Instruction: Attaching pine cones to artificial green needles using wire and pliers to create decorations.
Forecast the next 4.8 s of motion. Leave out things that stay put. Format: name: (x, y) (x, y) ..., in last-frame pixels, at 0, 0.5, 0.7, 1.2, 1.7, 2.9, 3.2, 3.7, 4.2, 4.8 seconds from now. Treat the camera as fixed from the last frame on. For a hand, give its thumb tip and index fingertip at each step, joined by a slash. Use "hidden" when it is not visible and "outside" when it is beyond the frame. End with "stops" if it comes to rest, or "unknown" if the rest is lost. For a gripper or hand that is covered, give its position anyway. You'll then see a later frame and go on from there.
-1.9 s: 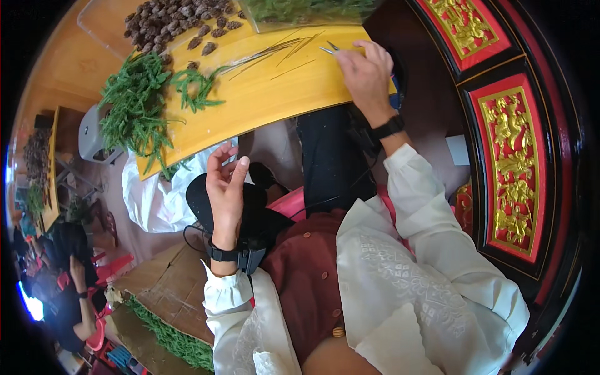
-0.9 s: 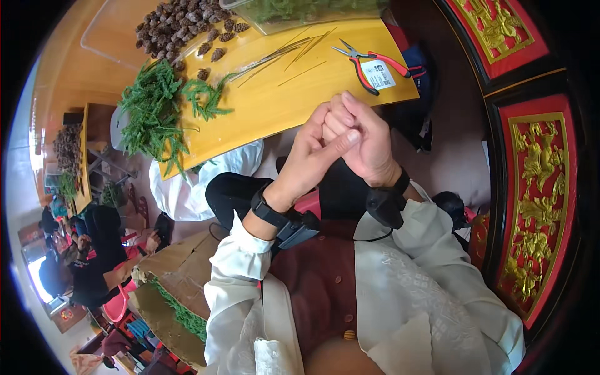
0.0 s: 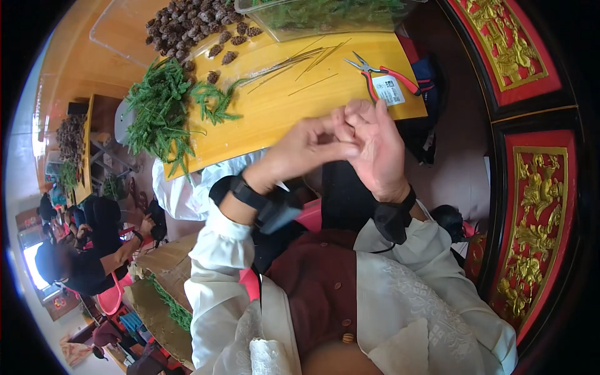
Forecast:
small brown pine cone: (229, 57) (229, 57) (229, 57) (229, 57) (228, 51) (261, 166) (266, 170) (277, 173) (272, 174) (277, 177)
thin piece of wire: (313, 84) (319, 89) (308, 115) (298, 132) (296, 138) (281, 153) (280, 165) (283, 175) stops
left hand: (351, 152)/(356, 141) (312, 131)/(293, 96) (307, 159)/(293, 121) (277, 134)/(264, 107) (230, 54)/(225, 47) (264, 177)/(255, 157) (265, 175)/(263, 158) (276, 181)/(274, 162) (268, 180)/(267, 160) (267, 178)/(271, 163)
right hand: (378, 103)/(349, 118) (348, 116)/(343, 134) (326, 129)/(326, 116) (317, 138)/(315, 131) (313, 138)/(311, 135) (304, 156)/(299, 152) (299, 167)/(293, 163) (295, 175)/(291, 171) (292, 176)/(290, 172) (288, 175)/(288, 174)

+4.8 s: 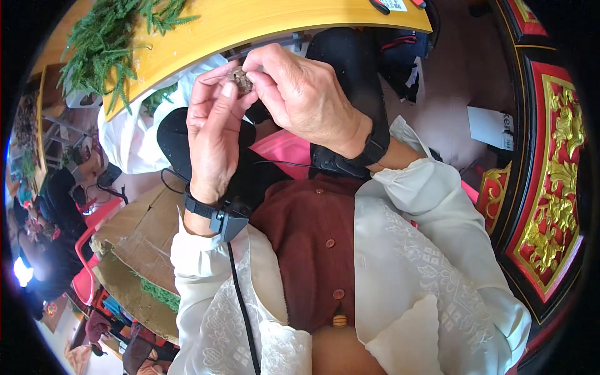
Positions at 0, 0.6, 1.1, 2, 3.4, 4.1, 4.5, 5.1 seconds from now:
small brown pine cone: (240, 82) (220, 83) (232, 86) (232, 90) (242, 106) (257, 106) (235, 102) (236, 110)
thin piece of wire: (243, 72) (239, 71) (238, 75) (239, 76) (231, 93) (243, 87) (242, 74) (239, 96)
left hand: (225, 83)/(231, 64) (195, 88)/(210, 66) (203, 91)/(219, 70) (207, 102)/(221, 76) (215, 98)/(233, 91) (246, 90)/(267, 90) (231, 92)/(244, 97) (235, 101)/(248, 104)
right hand: (256, 77)/(257, 72) (259, 69)/(261, 68) (253, 74)/(248, 70) (256, 74)/(248, 73) (257, 72)/(254, 66) (252, 86)/(250, 89) (252, 77)/(249, 81) (254, 94)/(246, 86)

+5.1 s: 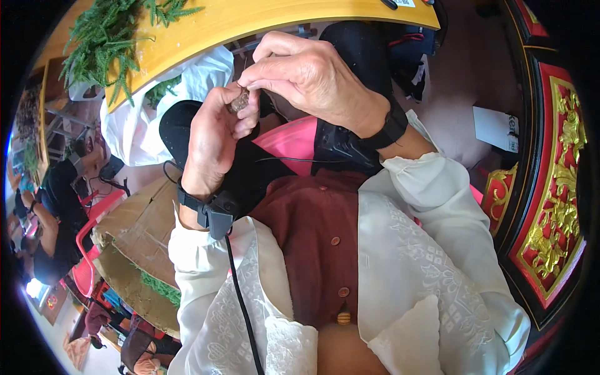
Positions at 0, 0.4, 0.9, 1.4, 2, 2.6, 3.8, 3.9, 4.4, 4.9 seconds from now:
small brown pine cone: (239, 100) (250, 96) (252, 90) (257, 92) (252, 98) (256, 94) (249, 74) (248, 77) (253, 76) (262, 73)
small green needle wreath: hidden hidden hidden hidden hidden (164, 3) outside outside (181, 28) (238, 54)
thin piece of wire: (243, 87) (247, 81) (259, 84) (262, 86) (259, 86) (262, 86) (251, 51) (249, 54) (252, 49) hidden
left hand: (239, 92)/(252, 95) (245, 88)/(260, 94) (259, 90)/(257, 88) (265, 92)/(260, 91) (247, 87)/(266, 93) (263, 94)/(260, 95) (169, 17)/(166, 10) (156, 10)/(152, 6) (161, 65)/(181, 47) (194, 97)/(157, 74)
right hand: (258, 85)/(251, 76) (265, 78)/(258, 71) (274, 78)/(274, 73) (271, 81)/(274, 73) (272, 79)/(262, 74) (270, 83)/(274, 74) (257, 53)/(250, 58) (254, 58)/(247, 61) (262, 54)/(254, 56) (270, 48)/(253, 52)

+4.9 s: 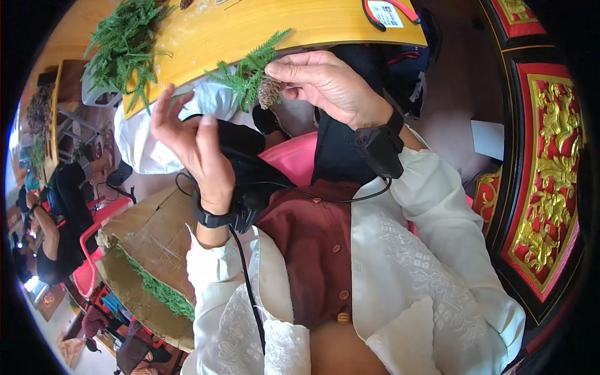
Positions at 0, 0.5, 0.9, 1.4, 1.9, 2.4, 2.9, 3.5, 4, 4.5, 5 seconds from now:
small brown pine cone: (268, 92) (267, 102) (261, 99) (262, 108) (265, 117) (271, 120) (272, 123) (263, 116) (255, 111) (251, 108) (246, 98)
small green needle wreath: (248, 75) (254, 83) (251, 85) (243, 96) (245, 98) (247, 97) (245, 98) (259, 94) (244, 102) (239, 103) (234, 103)
left hand: (210, 110)/(178, 87) (251, 108)/(250, 97) (241, 104)/(239, 93) (221, 104)/(227, 97) (240, 106)/(229, 103) (246, 107)/(235, 103) (246, 106)/(235, 103) (249, 110)/(252, 104) (221, 106)/(229, 99) (211, 105)/(224, 98) (208, 103)/(218, 96)
right hand: (275, 70)/(260, 73) (268, 80)/(257, 87) (271, 75)/(253, 82) (262, 92)/(254, 95) (264, 103)/(265, 94) (269, 106)/(270, 97) (269, 110)/(271, 103) (273, 101)/(276, 92) (257, 118)/(254, 83) (264, 116)/(263, 94) (263, 105)/(248, 89)

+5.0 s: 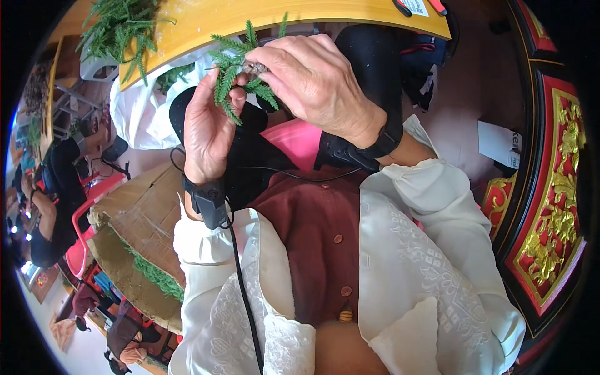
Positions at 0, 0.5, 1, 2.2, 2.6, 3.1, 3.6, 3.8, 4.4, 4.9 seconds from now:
small brown pine cone: (254, 68) (256, 68) (260, 63) (257, 59) (257, 60) (251, 62) (258, 61) (255, 61) (249, 79) (250, 84)
left hand: (210, 72)/(223, 65) (216, 73)/(229, 64) (221, 72)/(231, 67) (228, 75)/(236, 67) (230, 77)/(237, 70) (224, 76)/(225, 67) (222, 71)/(233, 60) (222, 76)/(232, 65) (241, 80)/(231, 80) (241, 81)/(231, 84)
right hand: (272, 78)/(257, 58) (269, 74)/(259, 54) (269, 69)/(266, 52) (270, 66)/(270, 62) (270, 67)/(272, 63) (268, 67)/(269, 66) (268, 67)/(273, 65) (267, 67)/(271, 64) (259, 86)/(272, 78) (256, 94)/(268, 67)

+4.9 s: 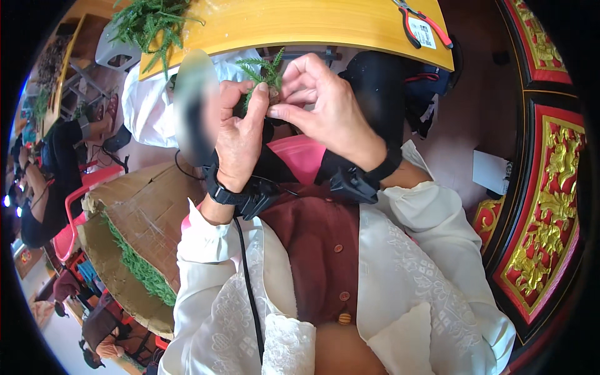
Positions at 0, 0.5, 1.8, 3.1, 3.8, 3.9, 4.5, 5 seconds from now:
small green needle wreath: (264, 75) (287, 101) (281, 90) (272, 98) (274, 107) (276, 110) (284, 108) (272, 106)
left hand: (263, 90)/(253, 91) (292, 104)/(285, 98) (267, 88)/(273, 87) (265, 86)/(271, 81) (262, 88)/(270, 83) (265, 89)/(274, 86) (284, 99)/(279, 94) (269, 88)/(273, 86)
right hand: (276, 105)/(291, 81) (288, 84)/(287, 79) (297, 76)/(292, 79) (290, 88)/(291, 82) (289, 86)/(283, 79) (290, 87)/(284, 79) (291, 92)/(296, 82) (284, 98)/(285, 93)

